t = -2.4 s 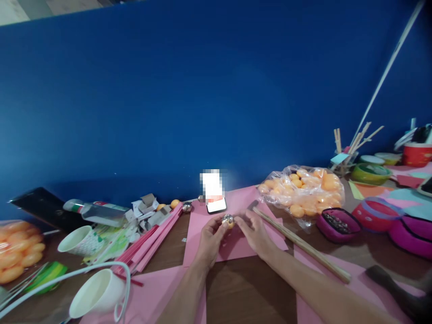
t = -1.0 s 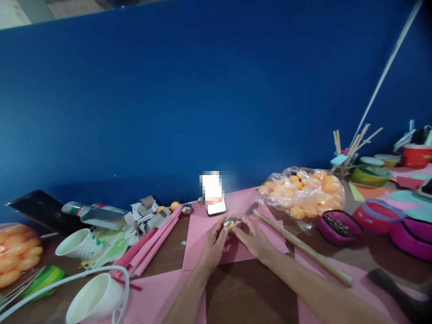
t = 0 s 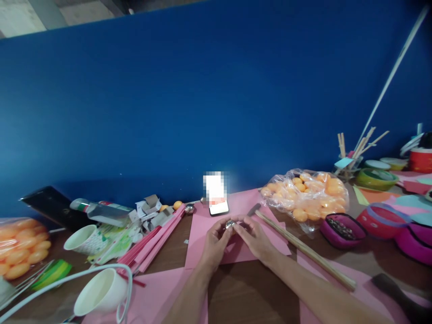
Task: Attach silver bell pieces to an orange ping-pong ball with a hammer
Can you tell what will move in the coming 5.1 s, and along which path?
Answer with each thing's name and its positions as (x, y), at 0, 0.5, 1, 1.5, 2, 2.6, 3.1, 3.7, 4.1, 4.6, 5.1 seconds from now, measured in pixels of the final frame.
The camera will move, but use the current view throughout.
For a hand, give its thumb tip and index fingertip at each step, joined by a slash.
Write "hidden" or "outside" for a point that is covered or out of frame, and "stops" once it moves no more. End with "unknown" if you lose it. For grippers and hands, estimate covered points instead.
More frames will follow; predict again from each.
right hand: (236, 225)/(232, 219) (237, 223)/(234, 219) (234, 229)/(232, 222) (236, 226)/(234, 214) (234, 233)/(231, 217) (234, 235)/(230, 219) (238, 236)/(229, 220) (240, 237)/(230, 221) (236, 235)/(230, 222) (240, 237)/(228, 221) (241, 236)/(230, 221)

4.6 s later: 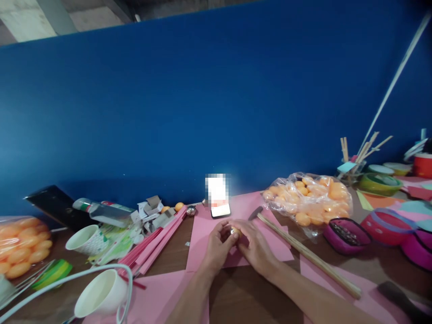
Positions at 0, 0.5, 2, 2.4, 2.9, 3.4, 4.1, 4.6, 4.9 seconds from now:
left hand: (238, 233)/(233, 221) (238, 235)/(233, 219) (237, 233)/(239, 225) (233, 229)/(238, 228) (228, 228)/(236, 224) (228, 225)/(236, 228) (229, 227)/(237, 224) stops
right hand: (242, 241)/(230, 224) (243, 239)/(232, 224) (238, 238)/(229, 226) (237, 238)/(230, 222) (237, 237)/(232, 223) (240, 231)/(233, 224) (238, 236)/(233, 223) stops

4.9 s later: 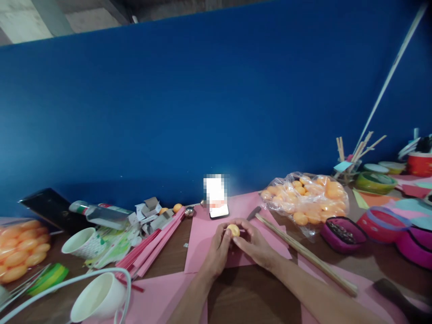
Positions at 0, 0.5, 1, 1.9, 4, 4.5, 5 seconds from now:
orange ping-pong ball with silver studs: (233, 231) (233, 234) (232, 235) (233, 236) (228, 229) (223, 224) (224, 225)
left hand: (229, 230)/(235, 225) (228, 230)/(233, 228) (228, 229)/(232, 228) (228, 227)/(233, 232) (227, 227)/(229, 221) (219, 223)/(223, 223) (221, 224)/(223, 215)
right hand: (235, 235)/(230, 224) (238, 237)/(228, 223) (239, 239)/(229, 223) (235, 236)/(230, 228) (240, 227)/(237, 225) (214, 289)/(203, 289) outside

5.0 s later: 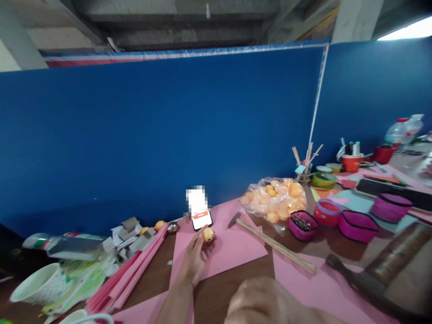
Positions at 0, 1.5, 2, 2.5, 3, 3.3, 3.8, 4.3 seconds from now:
small magenta container of silver pieces: (303, 225) (302, 230) (298, 224) (246, 238) (232, 239) stops
right hand: outside (301, 241)/(298, 217) (294, 230)/(294, 213) (251, 249)/(244, 225) (238, 248)/(229, 230) (233, 249)/(224, 231) stops

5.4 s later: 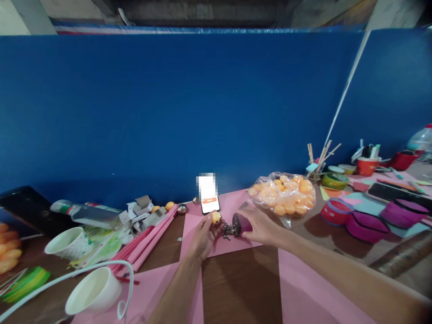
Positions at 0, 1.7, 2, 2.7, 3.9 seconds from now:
small magenta container of silver pieces: (241, 225) (260, 225) (277, 224) (314, 223) (314, 223)
right hand: (244, 233)/(235, 213) (260, 231)/(259, 210) unknown

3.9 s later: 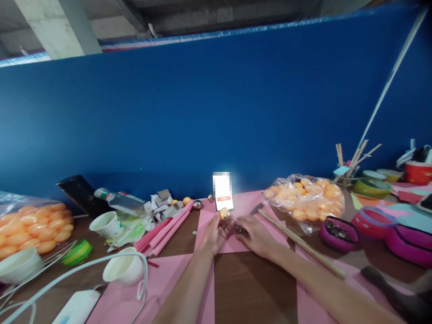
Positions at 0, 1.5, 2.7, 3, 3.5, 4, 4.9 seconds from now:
right hand: (239, 234)/(234, 225) (241, 231)/(235, 225) (242, 231)/(237, 226) (241, 232)/(237, 225) (242, 231)/(237, 224) (241, 231)/(237, 224) (245, 229)/(238, 218)

